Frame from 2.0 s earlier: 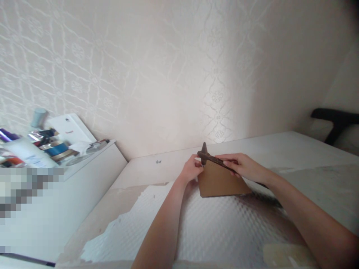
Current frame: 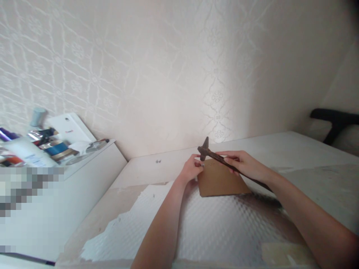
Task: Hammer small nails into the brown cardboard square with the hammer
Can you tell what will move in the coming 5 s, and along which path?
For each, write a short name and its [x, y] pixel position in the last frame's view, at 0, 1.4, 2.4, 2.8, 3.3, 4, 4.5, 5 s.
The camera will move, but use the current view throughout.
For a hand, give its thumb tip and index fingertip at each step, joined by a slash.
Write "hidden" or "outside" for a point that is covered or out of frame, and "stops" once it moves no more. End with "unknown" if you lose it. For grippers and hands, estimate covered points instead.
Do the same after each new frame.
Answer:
hammer with dark wooden handle: [233, 167] [236, 167] [235, 168] [237, 168] [242, 163] [265, 163] [264, 166] [261, 166]
left hand: [201, 171]/[202, 158] [200, 171]/[202, 158] [200, 171]/[202, 159] [200, 171]/[202, 158] [199, 170]/[202, 159] [198, 168]/[200, 157] [198, 165]/[199, 157] [195, 161]/[198, 156]
right hand: [222, 160]/[213, 156] [224, 158]/[215, 154] [224, 160]/[215, 156] [225, 159]/[215, 155] [230, 151]/[222, 145] [249, 156]/[244, 151] [237, 153]/[234, 146] [214, 168]/[210, 162]

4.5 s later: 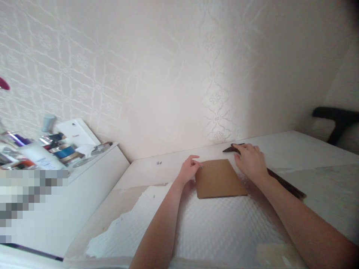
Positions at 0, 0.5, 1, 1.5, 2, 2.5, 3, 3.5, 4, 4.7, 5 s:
small metal nail: hidden hidden hidden [158, 164] [158, 164] [175, 161] [198, 157] [203, 163] [204, 164] stops
left hand: [197, 166]/[199, 158] [195, 162]/[198, 157] [156, 161]/[155, 161] [157, 165]/[156, 165] [156, 165]/[156, 166] [156, 165]/[155, 167] [196, 157]/[199, 158] [201, 164]/[203, 164] [204, 164]/[205, 164] stops
right hand: [236, 154]/[233, 147] [213, 169]/[210, 163] stops

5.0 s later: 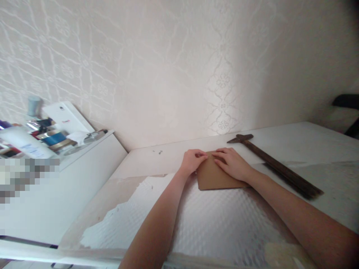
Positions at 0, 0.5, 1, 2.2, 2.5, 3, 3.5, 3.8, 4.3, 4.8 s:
hammer with dark wooden handle: [269, 160] [269, 157] [259, 149] [232, 158] stops
right hand: [216, 160]/[212, 156] [249, 150]/[249, 143] [249, 141]/[244, 131] [227, 153]/[212, 149] stops

